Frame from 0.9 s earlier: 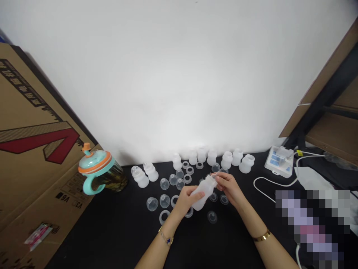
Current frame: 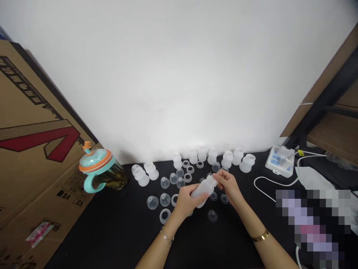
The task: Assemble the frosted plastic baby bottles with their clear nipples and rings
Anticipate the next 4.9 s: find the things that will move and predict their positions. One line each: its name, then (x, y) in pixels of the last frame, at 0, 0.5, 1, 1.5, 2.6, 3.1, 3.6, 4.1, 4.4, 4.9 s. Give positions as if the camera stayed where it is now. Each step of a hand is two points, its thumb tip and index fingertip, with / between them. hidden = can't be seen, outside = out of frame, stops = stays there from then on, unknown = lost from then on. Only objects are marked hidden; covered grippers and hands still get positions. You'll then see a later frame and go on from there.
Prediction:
left hand: (208, 194)/(207, 189) (209, 196)/(204, 185) (208, 197)/(203, 184) (205, 192)/(202, 180) (210, 197)/(210, 199) (211, 200)/(211, 198) (213, 202)/(211, 199) (213, 202)/(209, 194) stops
right hand: (213, 174)/(218, 180) (212, 173)/(219, 182) (212, 173)/(220, 183) (213, 172)/(223, 184) (214, 176)/(223, 187) (215, 177)/(225, 188) (215, 178)/(224, 188) (215, 177)/(222, 187) stops

